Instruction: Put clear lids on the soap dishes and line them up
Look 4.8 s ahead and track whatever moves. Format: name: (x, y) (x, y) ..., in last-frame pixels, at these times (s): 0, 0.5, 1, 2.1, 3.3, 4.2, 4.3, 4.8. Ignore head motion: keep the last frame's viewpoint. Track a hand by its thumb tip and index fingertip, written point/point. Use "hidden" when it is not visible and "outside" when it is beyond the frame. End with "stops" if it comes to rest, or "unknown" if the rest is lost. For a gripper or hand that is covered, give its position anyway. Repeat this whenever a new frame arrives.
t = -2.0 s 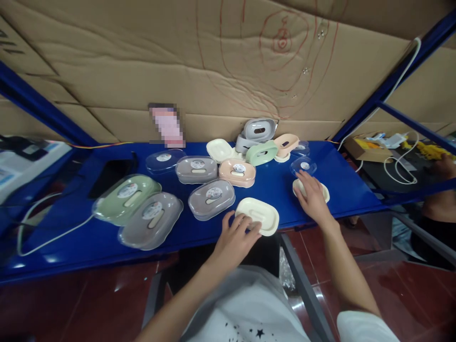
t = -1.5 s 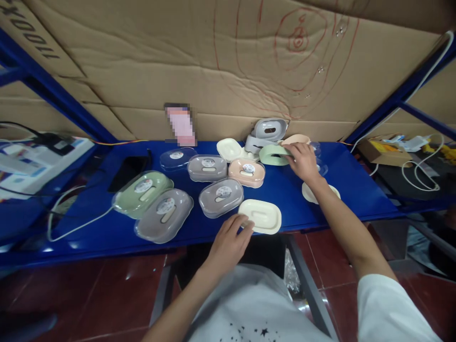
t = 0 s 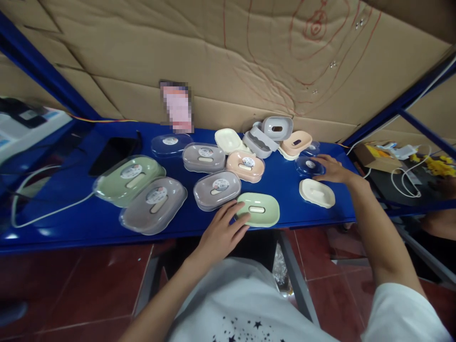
cream soap dish base: (317, 193) (317, 193) (317, 193) (308, 213) (229, 213) hidden hidden hidden
green slotted soap tray: (257, 210) (256, 210) (254, 211) (293, 169) stops
gray slotted soap tray: (277, 128) (277, 128) (277, 128) (277, 128) (279, 134) (221, 209) (218, 211) (222, 212)
clear lid with sticker: (311, 166) (280, 192) (256, 209) (294, 166) stops
gray lidded soap dish: (217, 190) (217, 190) (217, 190) (265, 190) (275, 185) stops
left hand: (245, 226)/(250, 218) (245, 226)/(246, 206) (244, 227)/(245, 204) (259, 210)/(269, 196) (216, 227)/(216, 221) (209, 227)/(212, 213) stops
right hand: (312, 176)/(310, 160) (282, 210)/(282, 180) (257, 230)/(255, 197) (303, 227)/(299, 213) (283, 133)/(285, 122) (226, 234)/(214, 219) (236, 227)/(222, 210) (291, 149)/(286, 140)

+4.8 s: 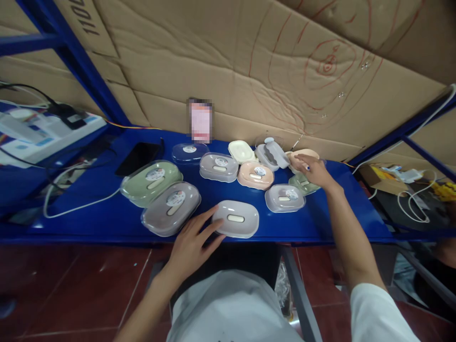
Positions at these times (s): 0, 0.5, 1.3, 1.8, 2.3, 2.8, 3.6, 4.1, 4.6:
gray slotted soap tray: (236, 219) (236, 216) (228, 213) (228, 213) (228, 216) (227, 216) (227, 216) (232, 218) (233, 218)
clear lid with sticker: hidden hidden hidden (233, 192) (231, 214) (230, 213) (228, 214) (233, 216) (234, 216)
gray lidded soap dish: (219, 166) (219, 166) (219, 166) (219, 166) (219, 166) (219, 166) (219, 166) (219, 165) (232, 170)
left hand: (220, 233)/(224, 222) (221, 231)/(223, 221) (221, 231)/(219, 225) (222, 231)/(211, 206) (222, 233)/(210, 202) (222, 234)/(218, 206) (220, 235)/(221, 209) (223, 238)/(223, 215) (224, 240)/(223, 216)

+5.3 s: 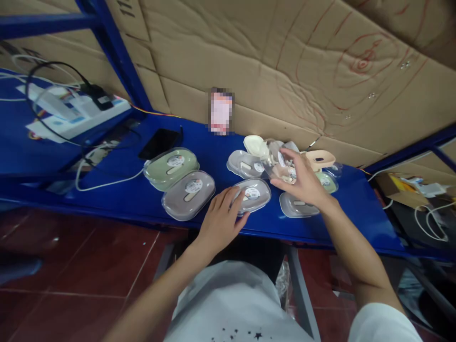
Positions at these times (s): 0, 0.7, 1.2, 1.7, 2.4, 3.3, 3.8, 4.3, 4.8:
gray slotted soap tray: (250, 196) (241, 196) (241, 196) (241, 196) (241, 196) (241, 196) (240, 184) (236, 167) (236, 167)
clear lid with sticker: (251, 194) (242, 193) (242, 193) (242, 193) (242, 193) (242, 193) (241, 181) (236, 164) (236, 164)
clear lid with sticker: (280, 161) (267, 230) (265, 228) (265, 228) (264, 227) (264, 226) (264, 214) (261, 209) (251, 207)
gray lidded soap dish: (246, 164) (248, 166) (241, 164) (231, 155) (233, 156) (223, 150) (219, 146) stops
left hand: (244, 211)/(248, 194) (261, 178)/(266, 163) (245, 178)/(258, 157) (230, 164)/(246, 148) (231, 167)/(243, 146) (227, 163)/(231, 136) (238, 194)/(252, 188) (250, 227)/(258, 214) (247, 223)/(251, 210)
right hand: (271, 180)/(278, 148) (265, 249)/(267, 221) (264, 246)/(265, 221) (263, 246)/(265, 220) (262, 245)/(265, 220) (261, 246)/(264, 219) (263, 234)/(265, 209) (273, 222)/(282, 195) (255, 157)/(258, 151)

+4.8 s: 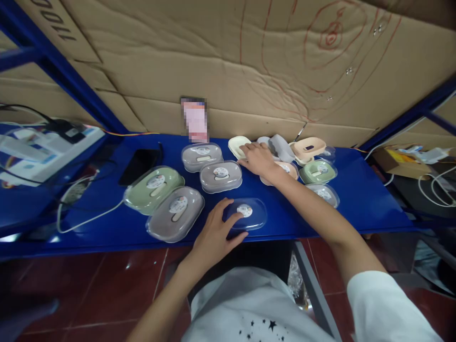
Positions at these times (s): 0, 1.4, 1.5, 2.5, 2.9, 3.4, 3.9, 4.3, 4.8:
cream soap dish base: (240, 147) (273, 224) (270, 221) hidden hidden hidden hidden hidden hidden
gray slotted soap tray: (282, 147) (261, 145) (258, 140) (273, 218) (272, 215) (265, 211) (252, 215) (256, 212) (236, 206)
clear lid with sticker: (244, 214) (229, 202) (229, 202) (230, 199) (244, 198) (263, 207) (251, 212) (256, 209) (236, 203)
left hand: (242, 231)/(244, 217) (262, 240)/(262, 239) (261, 238)/(260, 236) (232, 218)/(234, 200) (240, 220)/(246, 202) (258, 226)/(266, 210) (246, 232)/(252, 218) (253, 229)/(259, 216) (234, 220)/(238, 209)
right hand: (241, 160)/(243, 152) (264, 149)/(266, 149) (264, 145)/(264, 144) (278, 237)/(271, 228) (280, 237)/(274, 222) (282, 227)/(288, 203) (272, 227)/(261, 211) (271, 228)/(269, 208) (269, 194)/(258, 180)

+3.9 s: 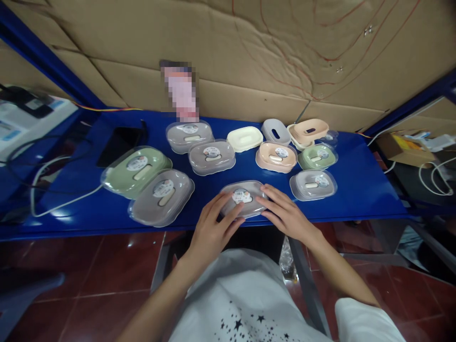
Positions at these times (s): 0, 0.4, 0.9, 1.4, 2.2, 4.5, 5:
cream soap dish base: (244, 139) (244, 139) (244, 139) (251, 132) (253, 210) hidden hidden
gray slotted soap tray: (245, 200) (249, 198) (228, 191) (218, 184) stops
gray slotted soap tray: (276, 132) (276, 132) (276, 132) (276, 132) (272, 127) (256, 209) (269, 200)
clear lid with sticker: (244, 198) (249, 195) (228, 188) (218, 181) stops
clear lid with sticker: (329, 138) (329, 138) (329, 138) (329, 138) (329, 138) hidden (272, 198)
left hand: (238, 218)/(244, 204) (245, 215)/(251, 202) (226, 206)/(229, 195) (230, 219)/(238, 213) (240, 227)/(240, 221) (241, 226)/(247, 213) (254, 215)/(255, 195)
right hand: (265, 213)/(254, 197) (264, 214)/(262, 194) (263, 180)/(252, 164) (255, 154)/(251, 148) (267, 134)/(272, 131) unknown

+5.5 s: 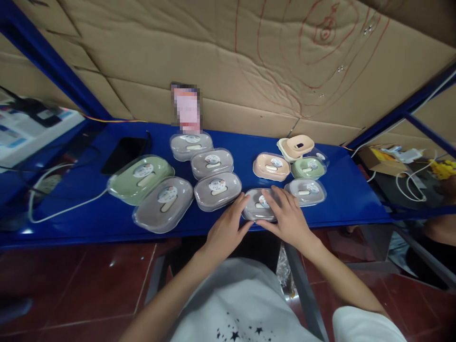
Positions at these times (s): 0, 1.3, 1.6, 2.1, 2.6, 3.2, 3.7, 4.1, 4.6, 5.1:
cream soap dish base: (288, 151) (288, 151) (288, 151) (288, 151) (289, 145) (270, 220) (281, 209) (281, 206) hidden hidden
gray slotted soap tray: (261, 205) (243, 142) stops
peach slotted soap tray: (299, 144) (312, 133) (281, 205) (260, 211) (258, 212) (266, 205) (276, 197) (277, 194) (268, 202) (265, 205)
clear lid with sticker: (263, 202) (243, 139) stops
clear lid with sticker: (318, 158) (318, 158) (318, 158) (318, 158) (318, 158) (318, 158) (318, 158) (318, 158) (318, 158) (297, 178)
large gray lidded soap dish: (164, 204) (183, 194) stops
left hand: (249, 221)/(249, 196) (217, 222)/(222, 209) (251, 230)/(254, 211) (245, 227)/(247, 217) (243, 228)/(246, 218) (246, 223)/(247, 212) (260, 215)/(262, 208) (265, 214)/(267, 206) (256, 217)/(257, 211) (252, 220)/(253, 210)
right hand: (257, 221)/(263, 191) (306, 149)/(302, 143) (275, 227)/(266, 211) (294, 186)/(288, 182) (287, 139)/(290, 132) (280, 227)/(280, 200) (289, 212)/(281, 198) (287, 206)/(282, 193) (330, 165)/(324, 155) unknown

